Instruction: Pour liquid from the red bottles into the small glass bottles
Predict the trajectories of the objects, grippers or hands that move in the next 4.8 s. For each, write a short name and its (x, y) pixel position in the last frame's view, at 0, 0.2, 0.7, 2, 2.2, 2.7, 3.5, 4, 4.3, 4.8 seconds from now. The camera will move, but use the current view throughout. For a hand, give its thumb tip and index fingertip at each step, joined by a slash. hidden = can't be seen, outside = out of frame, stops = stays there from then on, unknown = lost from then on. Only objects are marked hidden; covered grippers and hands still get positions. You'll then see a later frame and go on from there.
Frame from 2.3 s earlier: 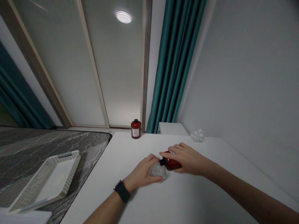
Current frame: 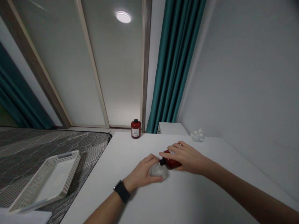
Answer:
dark red bottle: (171, 161) (171, 161) (171, 161) (171, 161) (171, 161) (172, 161) (170, 159) (177, 156) (179, 157) (171, 151)
small clear square glass bottle: (158, 171) (158, 171) (158, 171) (158, 171) (159, 171) (159, 171) (156, 167) stops
left hand: (164, 181)/(163, 164) (164, 180)/(163, 164) (163, 180)/(164, 164) (164, 181)/(164, 163) (163, 181)/(164, 163) (163, 180)/(162, 165) (159, 174)/(159, 161) (159, 172)/(158, 160) (158, 172)/(156, 159) (158, 171)/(157, 156)
right hand: (173, 167)/(160, 155) (173, 167)/(160, 155) (173, 167)/(160, 155) (172, 167)/(160, 155) (173, 167)/(160, 155) (173, 167)/(160, 154) (168, 167)/(167, 147) (174, 161)/(179, 144) (175, 158)/(182, 143) (169, 153)/(174, 139)

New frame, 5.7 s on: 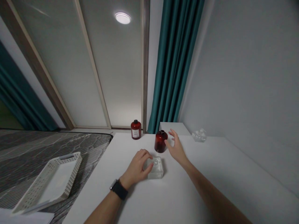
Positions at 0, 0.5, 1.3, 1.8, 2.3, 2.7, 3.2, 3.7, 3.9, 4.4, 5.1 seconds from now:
small clear square glass bottle: (155, 168) (155, 168) (155, 170) (154, 176) (153, 173) (153, 171) (155, 168) stops
left hand: (152, 163)/(153, 161) (152, 165)/(154, 161) (160, 161)/(152, 164) (158, 167)/(154, 166) (156, 162)/(151, 166) (148, 152)/(146, 158) (146, 156)/(149, 159) (153, 173)/(154, 158) (152, 173)/(154, 158) stops
right hand: (166, 141)/(170, 131) (157, 176)/(160, 150) (154, 178)/(158, 151) (155, 183)/(152, 152) (151, 182)/(154, 150) (152, 182)/(156, 151) (154, 178)/(158, 150) (154, 176)/(158, 149) (157, 177)/(159, 150) (174, 158)/(168, 151) (180, 154)/(178, 148)

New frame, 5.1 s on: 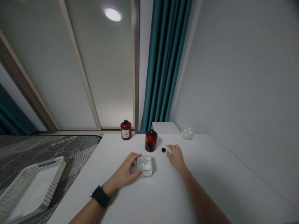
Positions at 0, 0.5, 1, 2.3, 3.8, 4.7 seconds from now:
white pump head with tube: (170, 150) (171, 150) (156, 149) (143, 152) (157, 150) (142, 158)
left hand: (140, 171)/(143, 157) (140, 171)/(143, 157) (141, 171)/(143, 157) (138, 162)/(138, 163) (140, 168)/(143, 162) (141, 169)/(143, 162)
right hand: (170, 152)/(167, 147) (169, 151)/(169, 149) (157, 153)/(156, 151) (146, 154)/(155, 148) (158, 151)/(164, 139) (146, 161)/(146, 145)

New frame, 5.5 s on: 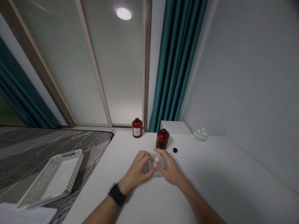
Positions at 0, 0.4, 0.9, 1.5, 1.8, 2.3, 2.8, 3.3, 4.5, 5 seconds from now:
right hand: (158, 162)/(154, 151) (158, 161)/(155, 149) (158, 162)/(157, 147) (158, 161)/(156, 147) (158, 161)/(157, 147) (157, 161)/(157, 147) (159, 163)/(158, 147) stops

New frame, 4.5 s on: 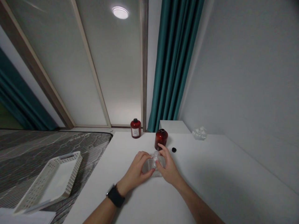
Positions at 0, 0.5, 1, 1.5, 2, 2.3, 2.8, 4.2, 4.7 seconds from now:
right hand: (157, 161)/(158, 145) (155, 161)/(157, 145) (158, 165)/(157, 145) (159, 166)/(157, 145) (159, 165)/(157, 145) (159, 165)/(156, 145) (156, 163)/(156, 145) (154, 162)/(155, 152) (155, 162)/(156, 157)

